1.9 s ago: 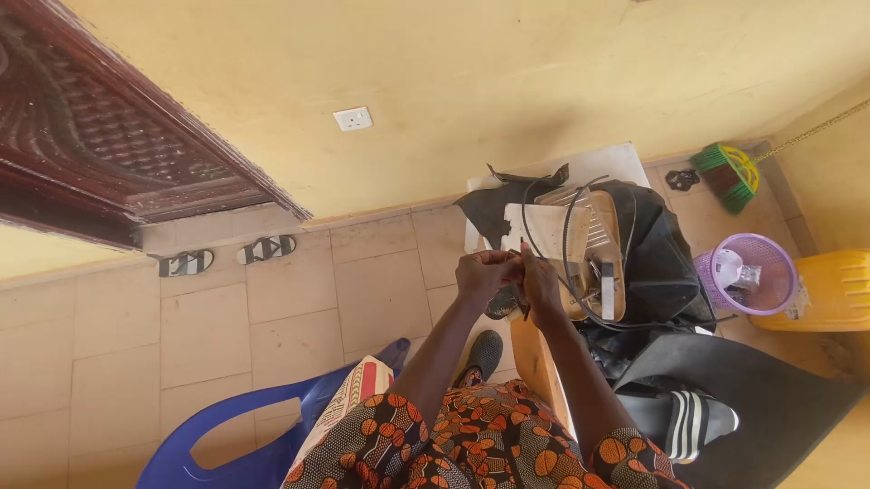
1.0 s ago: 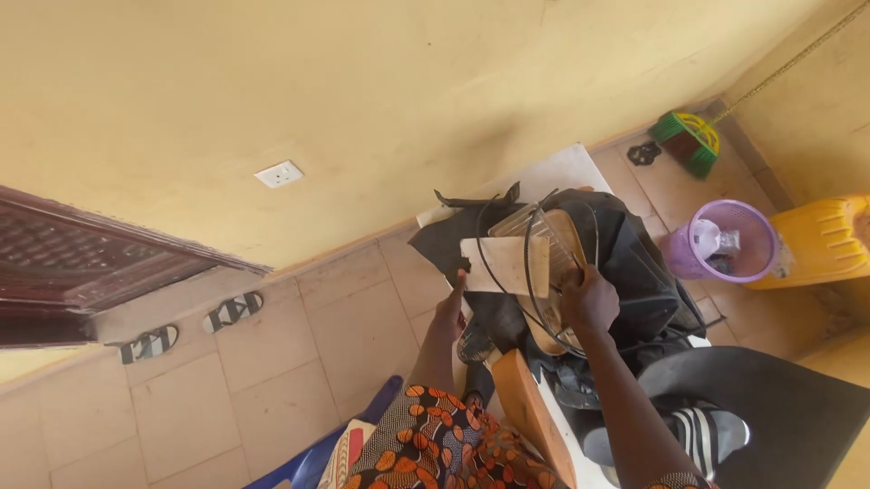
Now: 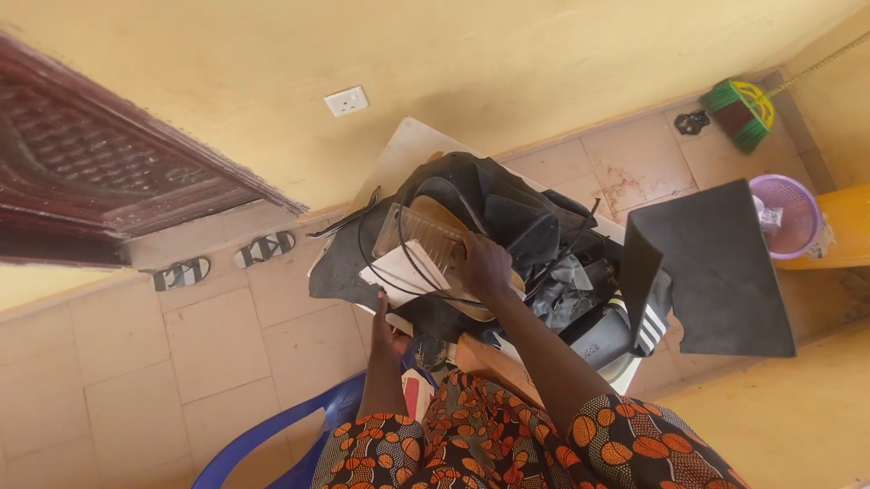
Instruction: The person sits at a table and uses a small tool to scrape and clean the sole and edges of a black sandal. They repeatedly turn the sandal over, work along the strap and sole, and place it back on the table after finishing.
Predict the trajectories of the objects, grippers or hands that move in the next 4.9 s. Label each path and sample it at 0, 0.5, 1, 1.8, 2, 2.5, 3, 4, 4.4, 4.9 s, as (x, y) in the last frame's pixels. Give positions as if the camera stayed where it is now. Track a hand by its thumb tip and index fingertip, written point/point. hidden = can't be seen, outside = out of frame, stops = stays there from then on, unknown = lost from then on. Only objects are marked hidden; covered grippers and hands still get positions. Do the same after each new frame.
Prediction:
green and yellow card with white back: (404, 273) (404, 273) (404, 273) (404, 273) (404, 273) (404, 273) (404, 273) (404, 273) (392, 284) (427, 186)
left hand: (379, 288)/(399, 300) (367, 313)/(393, 311) (370, 317)/(388, 333) (472, 239)/(459, 232) (476, 236)/(471, 233) (451, 237)/(448, 234) (426, 233)/(432, 228) (366, 236)/(378, 218) (380, 266)/(365, 255) (376, 238)/(358, 241)
right hand: (458, 245)/(463, 248) (434, 255)/(439, 258) (484, 216)/(474, 223) (492, 221)/(482, 226) (487, 222)/(479, 225) (486, 222)/(478, 219) (462, 211)/(454, 206) (468, 213)/(463, 208) (406, 256)/(406, 256) (467, 184)/(471, 172)

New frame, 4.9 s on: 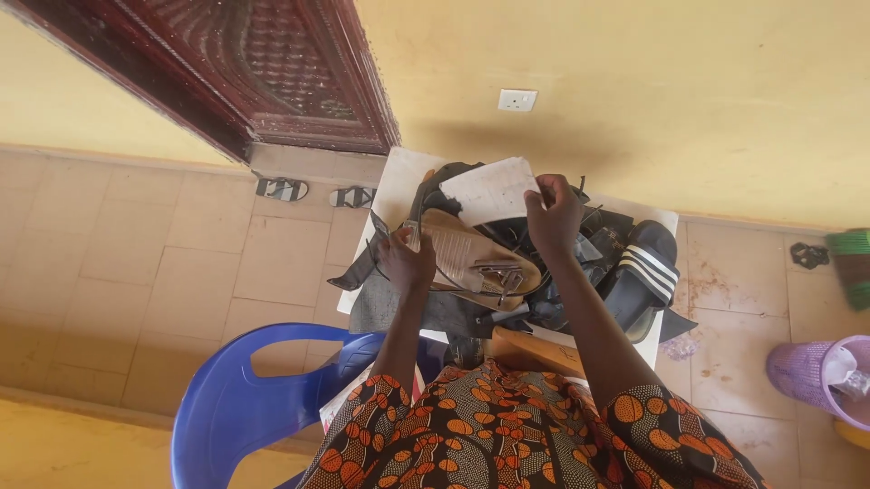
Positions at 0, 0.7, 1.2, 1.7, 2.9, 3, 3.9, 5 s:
green and yellow card with white back: (491, 192) (492, 229) (599, 263) (603, 251) stops
left hand: (430, 235)/(411, 235) (491, 227)/(482, 225) (482, 238)/(478, 225) (487, 246)/(483, 241) (468, 228)/(464, 217) (465, 230)/(461, 222) (489, 270)/(485, 258) (498, 278)/(490, 269)
right hand: (530, 194)/(535, 183) (512, 229)/(517, 219) (617, 276)/(630, 258) (523, 254)/(512, 256) (500, 236)/(499, 226) (498, 237)/(501, 225) (500, 232)/(506, 229) (524, 285)/(527, 282)

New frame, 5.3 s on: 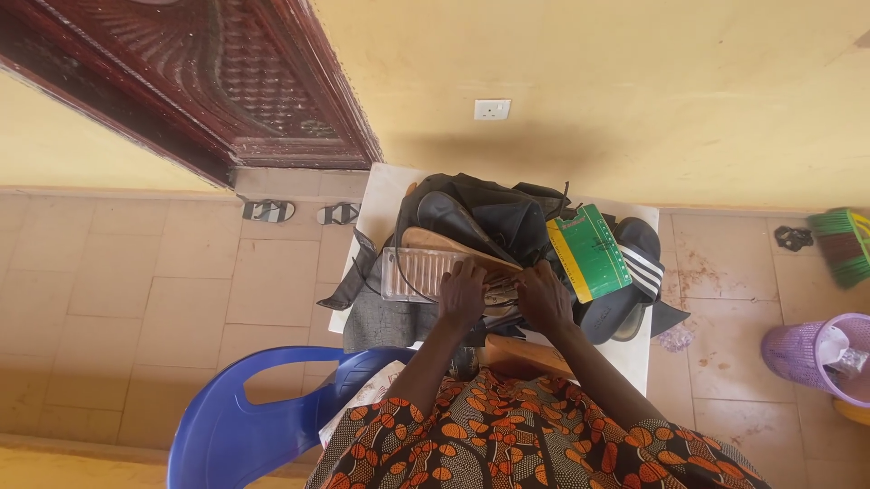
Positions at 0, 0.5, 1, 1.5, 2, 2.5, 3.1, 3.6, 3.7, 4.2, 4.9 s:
left hand: (487, 287)/(482, 278) (486, 282)/(486, 274) (482, 272)/(481, 264) (476, 273)/(474, 262) (480, 282)/(475, 271) (479, 282)/(476, 277) (505, 296)/(498, 282) (496, 273)/(499, 270) (499, 270)/(502, 266) (483, 265)/(483, 260) (465, 266)/(464, 264)
right hand: (519, 286)/(523, 283) (537, 276)/(540, 264) (515, 298)/(508, 280) (512, 295)/(513, 282) (529, 280)/(526, 278) (556, 286)/(556, 279) (501, 278)/(501, 277) (523, 276)/(516, 266) (521, 276)/(514, 265) (523, 270)/(524, 264) (506, 298)/(507, 288)

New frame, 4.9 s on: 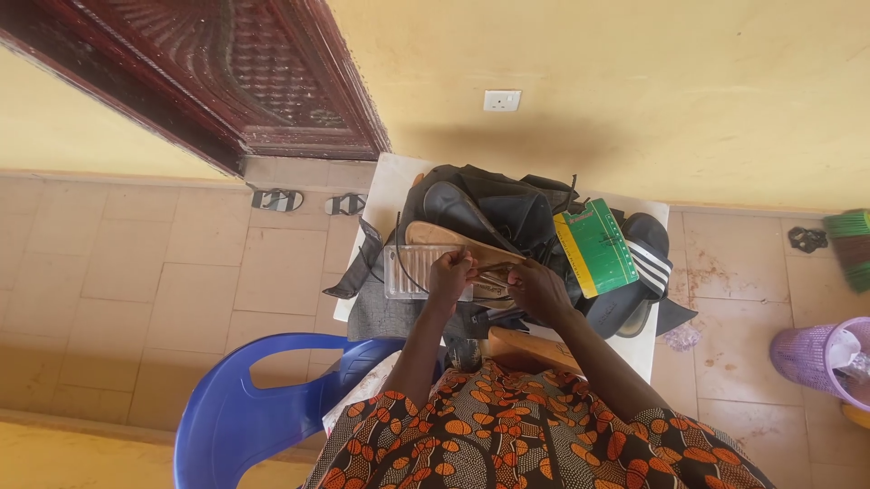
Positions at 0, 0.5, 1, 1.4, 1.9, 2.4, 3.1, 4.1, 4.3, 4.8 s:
clear ribbed plastic tray: (421, 272) (421, 272) (421, 272) (427, 271) (462, 207) (450, 149) (616, 241) (701, 243) stops
small thin metal tool: (500, 268) (549, 253) (503, 249) (507, 251) (535, 248) (552, 249) hidden hidden hidden hidden
left hand: (471, 256)/(470, 254) (461, 259)/(463, 257) (474, 262)/(478, 252) (429, 273)/(426, 242) (442, 214)/(439, 205) (435, 158)/(424, 163) (530, 249)/(518, 241) (481, 259)/(477, 248) (477, 254)/(472, 242) (541, 242)/(541, 237)
right hand: (511, 289)/(513, 279) (557, 263)/(558, 262) (490, 256)/(488, 258) (497, 260)/(494, 261) (519, 244)/(511, 260) (565, 243)/(548, 258) (634, 227)/(630, 248) (493, 239)/(489, 224) (490, 237)/(483, 224) (637, 227)/(630, 224)

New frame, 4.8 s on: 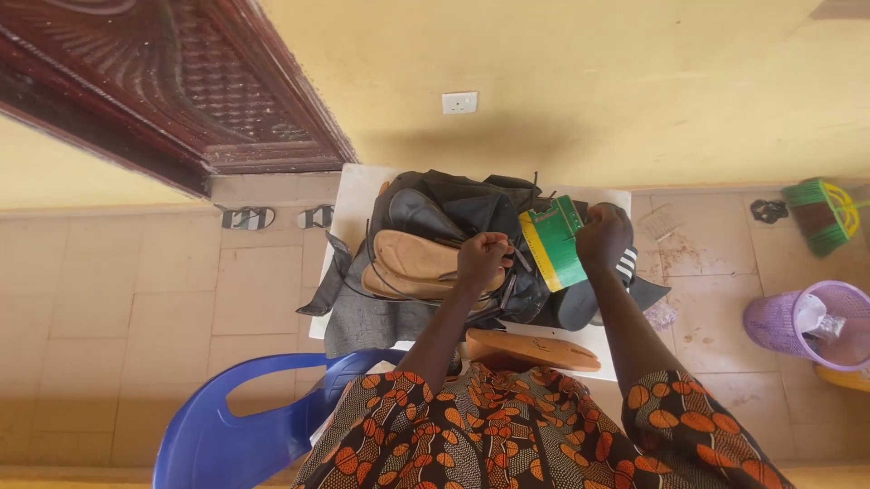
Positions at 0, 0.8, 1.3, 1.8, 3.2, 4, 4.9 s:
black slide sandal with white stripes: (609, 274) (580, 180) (526, 196) (481, 213) (442, 223) (463, 211) (443, 208)
small thin metal tool: hidden hidden hidden (500, 178) hidden hidden (470, 174)
left hand: (504, 244)/(505, 238) (538, 202)/(537, 196) (536, 225)/(518, 192) (489, 221)/(472, 205) (447, 149)/(452, 166) (439, 112)/(458, 146) (445, 140)/(409, 146)
right hand: (597, 221)/(590, 218) (602, 169)/(590, 159) (561, 162)/(553, 149) (486, 197)/(492, 186) (449, 187)/(459, 192) (448, 148)/(459, 151) (447, 181)/(455, 172)

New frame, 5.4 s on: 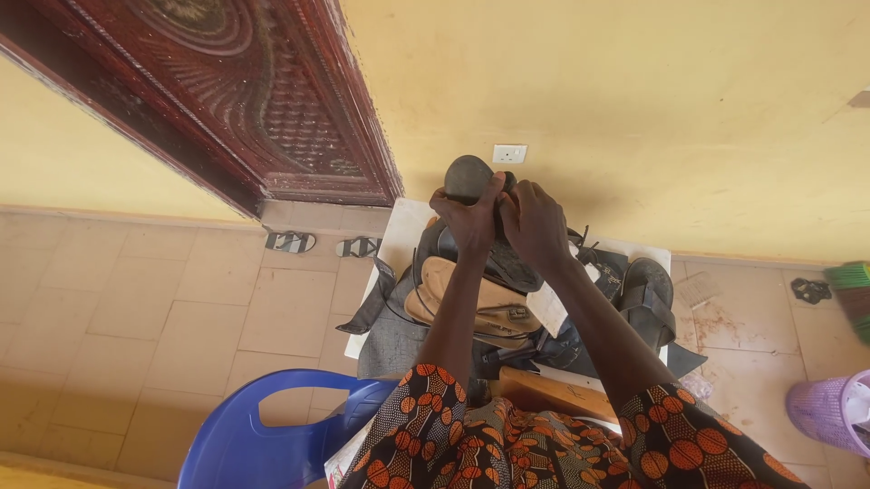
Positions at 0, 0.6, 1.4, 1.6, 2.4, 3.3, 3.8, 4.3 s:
black slide sandal with white stripes: (492, 224) (492, 239) (528, 269) (529, 266) (525, 245) (542, 247) (566, 261) (562, 258)
left hand: (500, 172)/(449, 183) (471, 164)/(454, 193) (542, 280)/(553, 248) (545, 276)/(554, 252) (539, 253)/(546, 224) (533, 242)/(540, 240) (551, 238)/(570, 208) (526, 227)/(538, 212)
right hand: (506, 193)/(514, 203) (512, 221)/(499, 208) (538, 238)/(550, 234) (541, 229)/(557, 230) (527, 210)/(531, 204) (575, 168)/(553, 176) (563, 178)/(558, 189) (560, 224)/(543, 244)

